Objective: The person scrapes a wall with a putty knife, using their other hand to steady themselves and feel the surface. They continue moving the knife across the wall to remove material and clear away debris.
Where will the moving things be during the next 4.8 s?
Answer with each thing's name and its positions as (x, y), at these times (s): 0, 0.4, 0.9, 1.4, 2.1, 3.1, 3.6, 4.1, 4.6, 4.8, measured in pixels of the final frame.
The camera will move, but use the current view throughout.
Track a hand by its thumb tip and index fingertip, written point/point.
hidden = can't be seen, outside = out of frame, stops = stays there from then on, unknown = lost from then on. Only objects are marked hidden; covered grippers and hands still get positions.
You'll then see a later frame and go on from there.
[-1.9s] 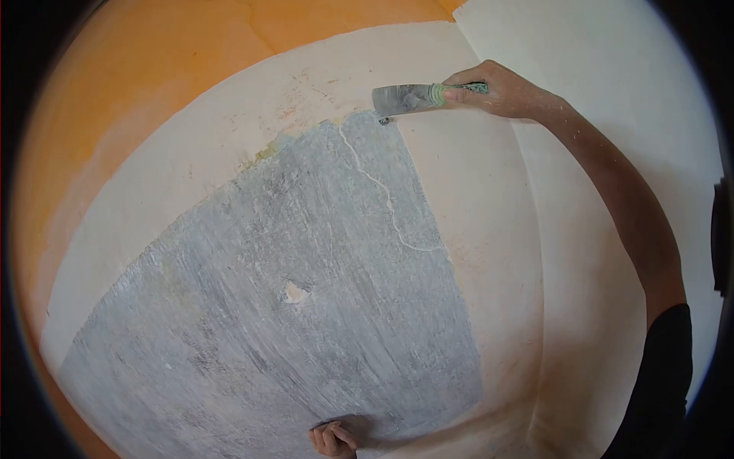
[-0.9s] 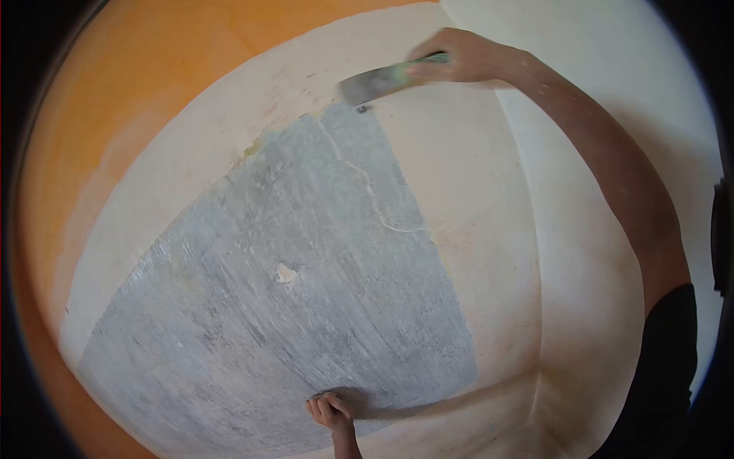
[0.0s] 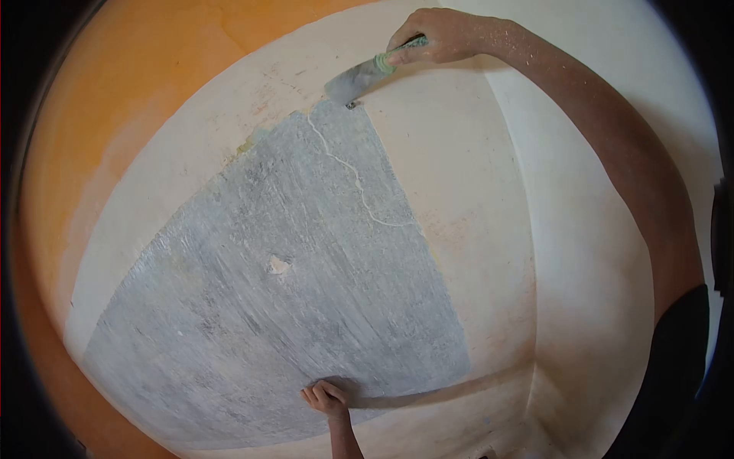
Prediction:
metal putty knife with green handle: (375, 68) (382, 62) (380, 73) (398, 64) (358, 102) (307, 127) (300, 121) (300, 117) (299, 111) (303, 108)
left hand: (320, 385)/(327, 389) (321, 385)/(326, 390) (322, 385)/(327, 391) (321, 385)/(326, 391) (315, 363)/(322, 369) (291, 151)/(298, 127) (281, 143)/(295, 121) (281, 132)/(301, 113) (282, 126)/(302, 107) (280, 123)/(301, 105)
right hand: (407, 62)/(398, 52) (397, 60)/(403, 54) (401, 65)/(406, 60) (413, 62)/(416, 56) (374, 117)/(385, 130) (396, 254)/(389, 220) (401, 261)/(394, 236) (401, 264)/(394, 239) stops

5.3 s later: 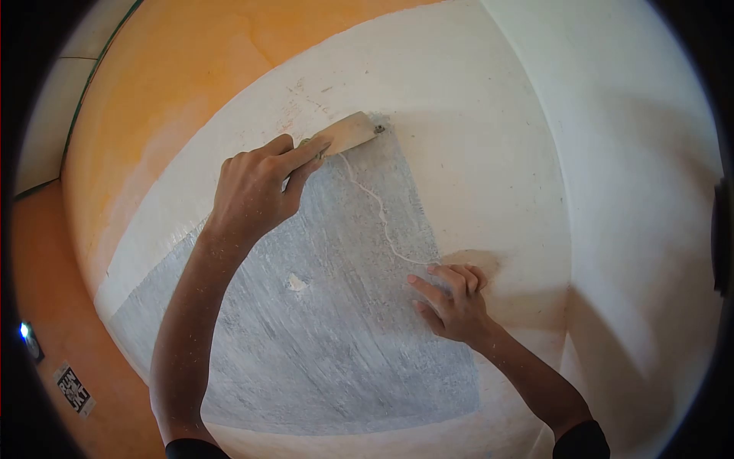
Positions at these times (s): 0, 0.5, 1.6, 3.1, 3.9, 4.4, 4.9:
metal putty knife with green handle: (323, 142) (325, 132) (320, 128) (330, 123) (338, 130) (318, 132) (330, 128)
left hand: (304, 168)/(321, 143) (309, 161)/(325, 135) (314, 153)/(328, 128) (323, 145)/(336, 124) (327, 150)/(338, 128) (313, 153)/(323, 130) (325, 149)/(331, 131)
right hand: (417, 303)/(408, 282) (416, 303)/(408, 285) (420, 308)/(410, 292) (456, 343)/(453, 318) (463, 346)/(459, 320) (513, 306)/(513, 277) unknown

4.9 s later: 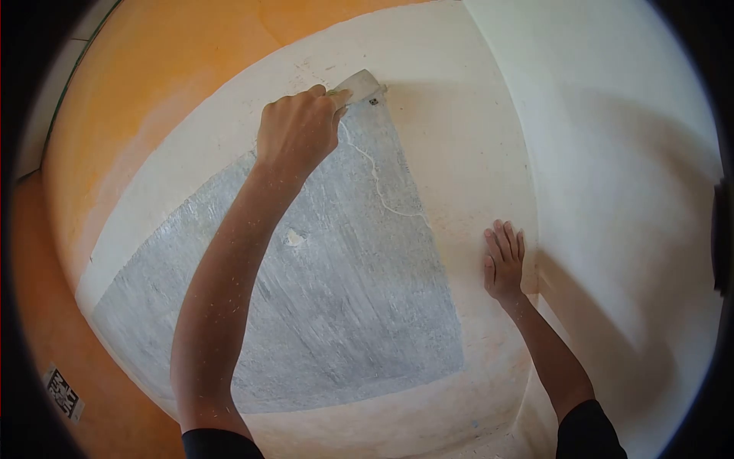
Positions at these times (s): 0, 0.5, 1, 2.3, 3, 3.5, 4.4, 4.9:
metal putty knife with green handle: (338, 96) (342, 94) (307, 121) (387, 173) (412, 137) (403, 122) (412, 131) (416, 144)
left hand: (333, 113)/(338, 100) (336, 112)/(341, 98) (300, 138)/(307, 123) (396, 186)/(382, 168) (426, 141)/(409, 131) (418, 133)/(398, 125) (429, 141)/(412, 132) (429, 147)/(412, 140)

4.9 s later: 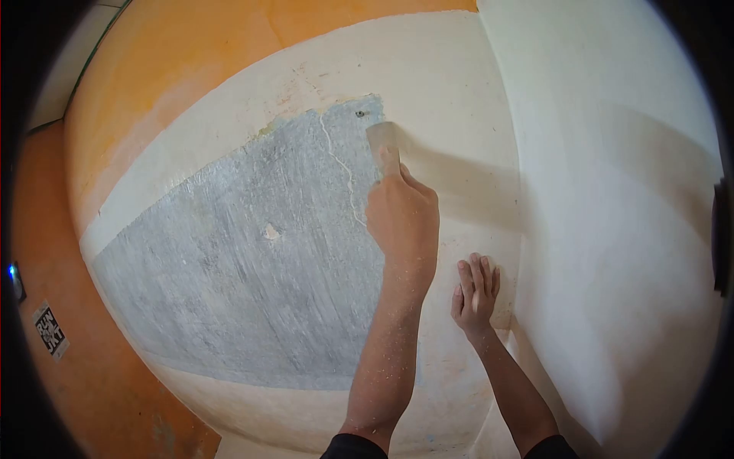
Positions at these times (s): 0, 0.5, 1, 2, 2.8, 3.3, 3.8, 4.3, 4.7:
metal putty knife with green handle: (389, 165) (389, 180) (392, 186) (395, 199) (397, 218) (400, 222) (391, 237) (399, 253) (405, 252)
left hand: (399, 171)/(388, 159) (398, 189)/(387, 177) (405, 194)/(394, 179) (408, 214)/(394, 197) (404, 225)/(394, 207) (409, 233)/(400, 212) (399, 246)/(390, 228) (410, 264)/(393, 244) (399, 260)/(422, 264)

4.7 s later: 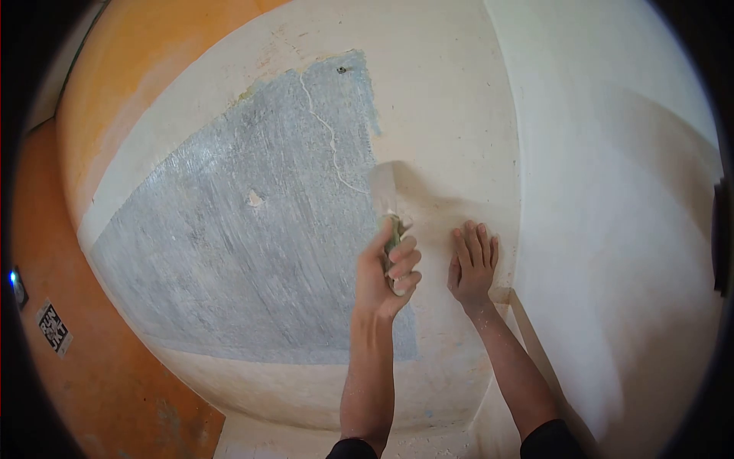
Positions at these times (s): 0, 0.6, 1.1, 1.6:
metal putty knife with green handle: (391, 213) (391, 197) (385, 187) (382, 199)
left hand: (385, 222)/(411, 227) (381, 209)/(405, 212) (373, 198)/(396, 205) (370, 198)/(394, 204)

